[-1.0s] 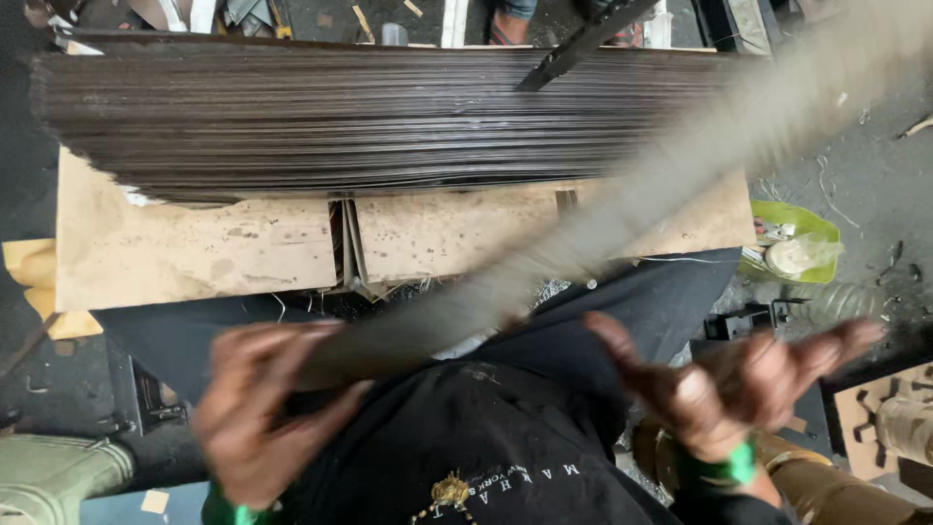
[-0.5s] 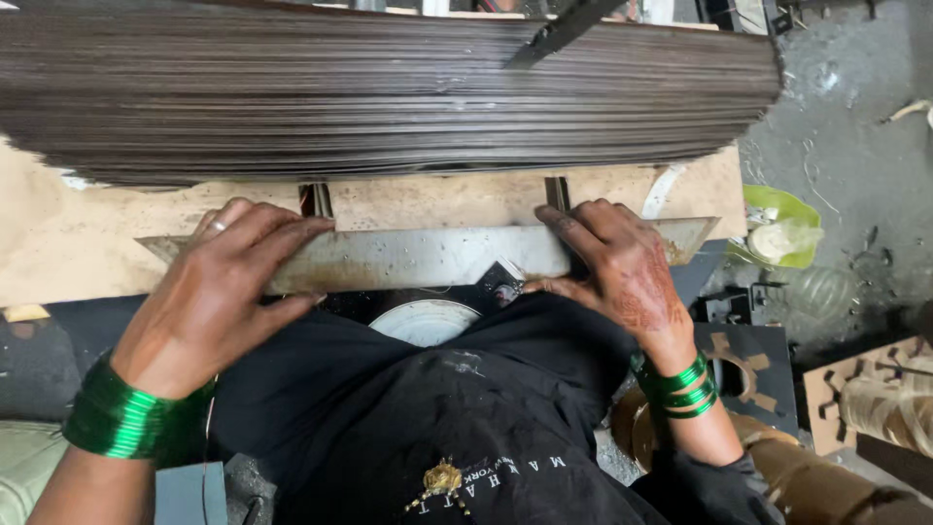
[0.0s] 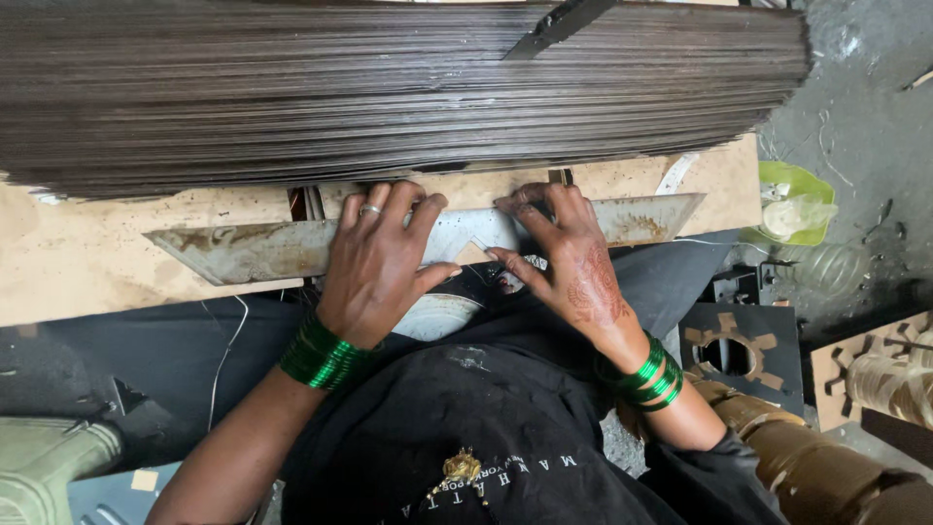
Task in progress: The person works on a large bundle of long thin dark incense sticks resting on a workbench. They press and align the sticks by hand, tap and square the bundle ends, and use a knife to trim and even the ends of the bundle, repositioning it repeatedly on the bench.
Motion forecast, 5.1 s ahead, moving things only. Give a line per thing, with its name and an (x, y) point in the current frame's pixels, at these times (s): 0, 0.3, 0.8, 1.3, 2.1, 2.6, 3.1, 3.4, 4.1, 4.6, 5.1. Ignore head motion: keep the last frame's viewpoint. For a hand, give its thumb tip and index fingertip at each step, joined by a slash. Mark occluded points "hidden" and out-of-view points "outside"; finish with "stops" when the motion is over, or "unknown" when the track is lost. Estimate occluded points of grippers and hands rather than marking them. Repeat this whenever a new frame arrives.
notched grey metal strips with angled ends: (455, 233) (451, 231) (456, 257) (458, 238) stops
single thin metal strip: hidden hidden (453, 233) (518, 218) (522, 197) (522, 194) (493, 182) (439, 175) (417, 180) stops
knife with black taped handle: (561, 23) (561, 23) (561, 23) (561, 23) (561, 23) (561, 23) (561, 23) (561, 23) (547, 45) (615, 80) (522, 164)
left hand: (455, 272)/(439, 202) (454, 264)/(439, 210) (417, 270)/(445, 240) (383, 255)/(421, 226) (385, 231)/(431, 194) (421, 208)/(454, 183) (409, 196)/(410, 189) (400, 185)/(408, 169) (433, 173)/(437, 166) (420, 172)/(428, 177) (432, 173)/(431, 178)
right hand: (496, 255)/(505, 204) (491, 252)/(506, 201) (498, 268)/(490, 234) (717, 205)/(724, 177) (743, 159)/(765, 161) (752, 151)/(768, 154) (738, 159)/(740, 168) (736, 177)/(729, 165) (663, 57)/outside (735, 86)/(784, 39) (567, 199)/(571, 215)

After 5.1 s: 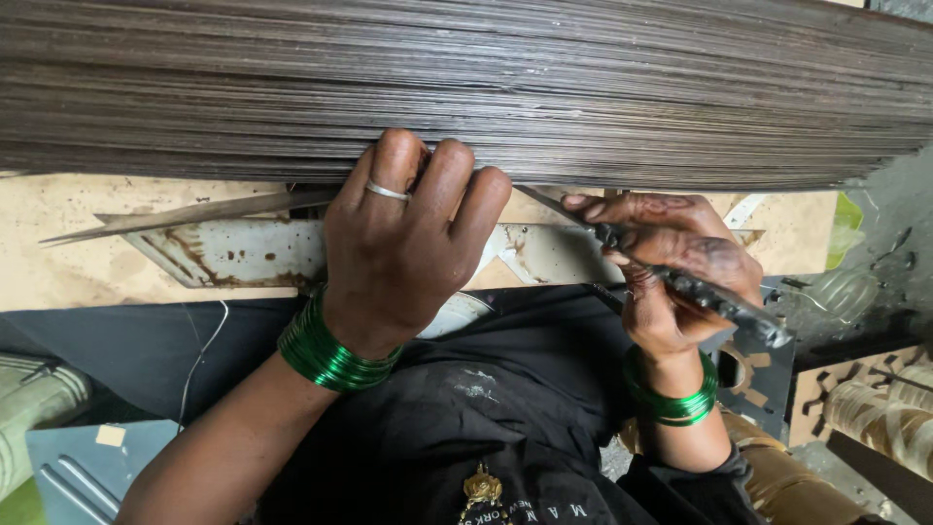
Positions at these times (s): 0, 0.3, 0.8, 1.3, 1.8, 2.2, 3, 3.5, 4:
single thin metal strip: (452, 187) (443, 186) (451, 185) (464, 183) (472, 169) (492, 171) (459, 189) (473, 190) (465, 161)
knife with black taped handle: (649, 262) (580, 320) (620, 295) (618, 309) outside (905, 43) stops
left hand: (469, 182)/(469, 190) (468, 175)/(470, 188) (455, 179)/(455, 199) (453, 182)/(454, 209) (451, 167)/(444, 183) (363, 170)/(372, 165) (299, 192)/(286, 223) (262, 192)/(242, 228) (281, 181)/(286, 182)
right hand: (639, 247)/(630, 258) (580, 314)/(594, 289) (583, 277)/(595, 269) (595, 309)/(600, 298) outside/(931, 49) (744, 190)/(778, 181) (763, 193)/(759, 214) (732, 193)/(729, 208) (711, 185)/(711, 184)

